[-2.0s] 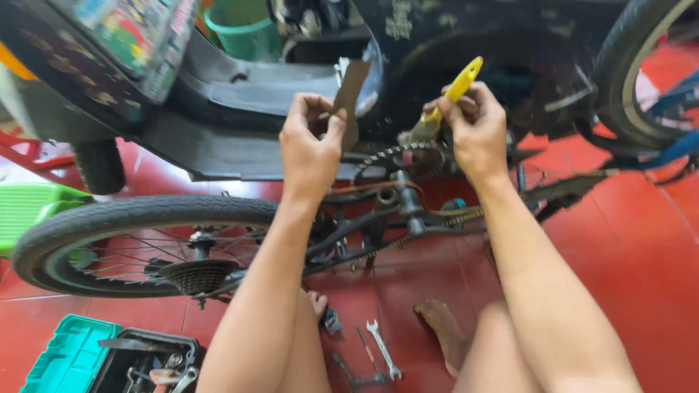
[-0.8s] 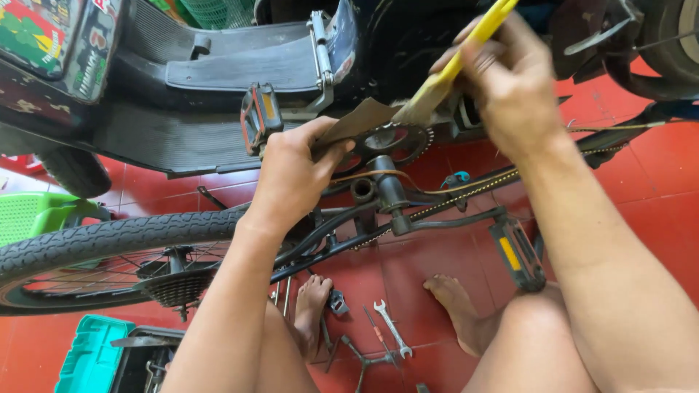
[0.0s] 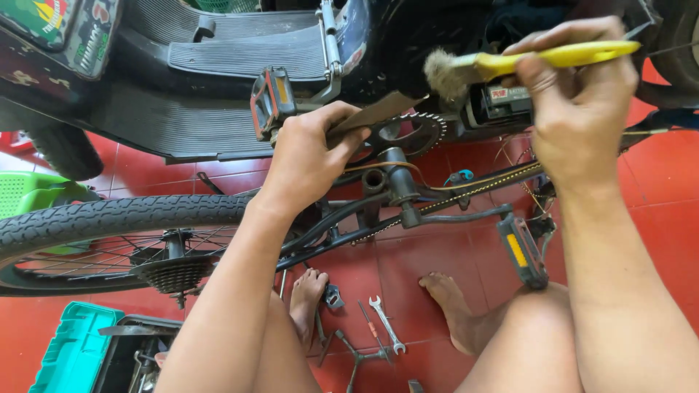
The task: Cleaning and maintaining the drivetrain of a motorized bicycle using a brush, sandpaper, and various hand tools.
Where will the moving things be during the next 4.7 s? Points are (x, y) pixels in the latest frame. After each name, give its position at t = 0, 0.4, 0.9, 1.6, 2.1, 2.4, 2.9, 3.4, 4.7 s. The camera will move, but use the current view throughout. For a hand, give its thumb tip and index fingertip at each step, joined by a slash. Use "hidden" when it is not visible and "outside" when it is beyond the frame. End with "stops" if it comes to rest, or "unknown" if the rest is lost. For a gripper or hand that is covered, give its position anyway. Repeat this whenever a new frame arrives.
yellow-handled brush: (530, 61) (463, 85) (480, 77) (473, 120) (432, 111) (452, 109) (488, 78) (458, 73) (463, 177)
piece of sandpaper: (377, 112) (376, 99) (358, 96) (365, 98) (368, 102) (368, 99) (372, 110) (354, 80) (382, 121)
left hand: (361, 134)/(357, 117) (353, 129)/(355, 115) (337, 122)/(331, 109) (344, 126)/(340, 117) (345, 128)/(343, 122) (347, 125)/(343, 118) (353, 133)/(353, 126) (336, 109)/(336, 102) (353, 108)/(353, 98)
right hand: (509, 62)/(542, 43) (466, 83)/(466, 71) (488, 70)/(493, 55) (479, 99)/(474, 107) (418, 118)/(420, 111) (435, 117)/(435, 111) (493, 67)/(495, 52) (488, 47)/(476, 47) (442, 194)/(418, 163)

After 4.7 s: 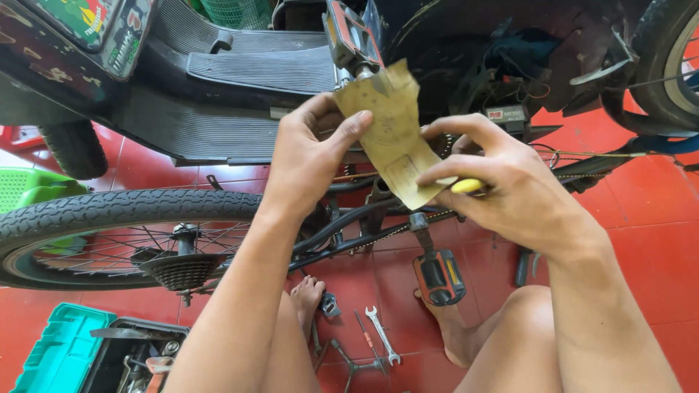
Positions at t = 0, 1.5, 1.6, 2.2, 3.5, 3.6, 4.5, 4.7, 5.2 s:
yellow-handled brush: (464, 187) (469, 131) (463, 133) (554, 120) (481, 125) (487, 126) (479, 125) (496, 137) (487, 119)
piece of sandpaper: (391, 133) (403, 136) (395, 134) (487, 97) (418, 137) (425, 139) (415, 121) (451, 140) (415, 119)
left hand: (365, 119)/(364, 111) (370, 152)/(368, 143) (371, 153)/(367, 142) (376, 140)/(376, 138) (361, 154)/(379, 132) (368, 151)/(378, 132) (365, 154)/(376, 139) (380, 141)/(394, 132) (379, 145)/(386, 130)
right hand: (444, 202)/(423, 172) (422, 130)/(442, 127) (415, 126)/(435, 126) (518, 106)/(537, 93) (438, 138)/(452, 125) (449, 141)/(460, 133) (434, 132)/(439, 115) (455, 147)/(463, 130) (442, 125)/(459, 108)

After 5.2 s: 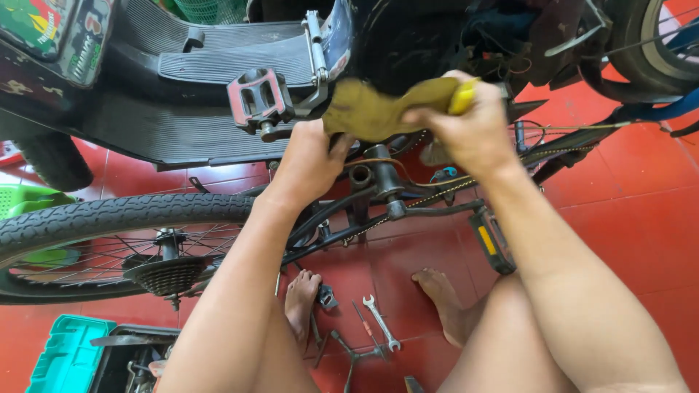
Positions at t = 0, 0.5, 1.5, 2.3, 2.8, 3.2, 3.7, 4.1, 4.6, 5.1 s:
yellow-handled brush: (460, 104) (467, 129) (445, 126) (457, 97) (463, 104) (461, 111) (463, 123) (456, 126) (462, 113) (456, 115)
piece of sandpaper: (388, 109) (429, 149) (414, 151) (393, 103) (403, 102) (398, 111) (410, 119) (400, 126) (405, 87) (414, 82)
left hand: (354, 138)/(360, 123) (355, 138)/(368, 124) (354, 135)/(367, 124) (357, 131)/(364, 129) (350, 137)/(353, 144) (366, 135)/(361, 117) (357, 137)/(366, 131) (356, 141)/(365, 132) (339, 155)/(349, 140) (350, 148)/(355, 134)
right hand: (416, 114)/(431, 95) (447, 145)/(466, 131) (426, 142)/(438, 128) (422, 122)/(426, 111) (423, 122)/(426, 115) (419, 129)/(423, 120) (424, 136)/(430, 132) (418, 136)/(423, 127) (426, 123)/(426, 116) (414, 119)/(422, 110)

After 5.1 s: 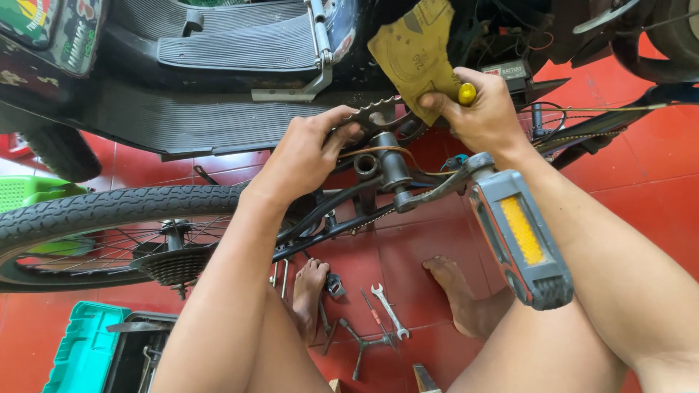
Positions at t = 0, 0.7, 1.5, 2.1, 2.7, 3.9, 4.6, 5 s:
yellow-handled brush: (466, 96) (463, 92) (497, 91) (468, 108) (504, 81) (506, 83) (481, 94) (511, 85)
piece of sandpaper: (421, 60) (402, 60) (449, 49) (430, 67) (462, 37) (465, 34) (434, 54) (468, 39)
left hand: (350, 134)/(356, 119) (352, 138)/(357, 125) (387, 130)/(387, 99) (379, 114)/(392, 104) (385, 113)/(376, 106) (373, 115)/(378, 104) (372, 118)/(383, 102) (388, 116)/(389, 99)
right hand: (420, 101)/(429, 91) (420, 106)/(425, 98) (455, 89)/(462, 68) (429, 114)/(435, 100) (460, 77)/(468, 57) (457, 81)/(462, 62) (439, 102)/(451, 95) (465, 78)/(475, 63)

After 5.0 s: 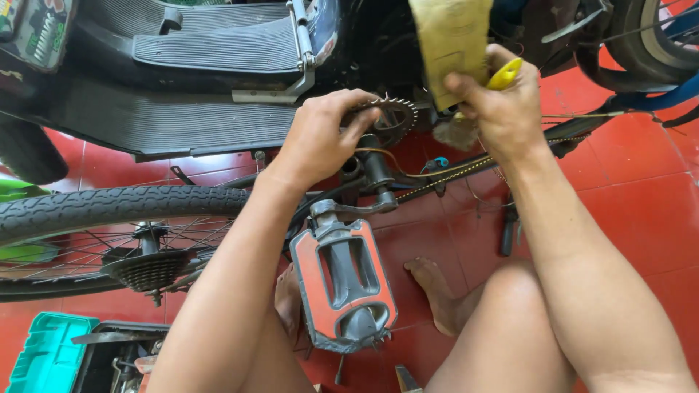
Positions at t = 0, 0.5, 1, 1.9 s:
yellow-handled brush: (491, 88) (445, 91) (496, 80) (471, 94)
piece of sandpaper: (451, 44) (374, 66) (458, 35) (414, 64)
bicycle crankset with chainring and pedals: (369, 132) (376, 131) (371, 126) (383, 129)
left hand: (374, 116)/(375, 100) (361, 122)/(368, 113) (354, 120)/(363, 108) (369, 116)/(377, 102)
right hand: (448, 80)/(458, 66) (395, 106)/(411, 94) (454, 70)/(466, 70) (422, 103)/(444, 98)

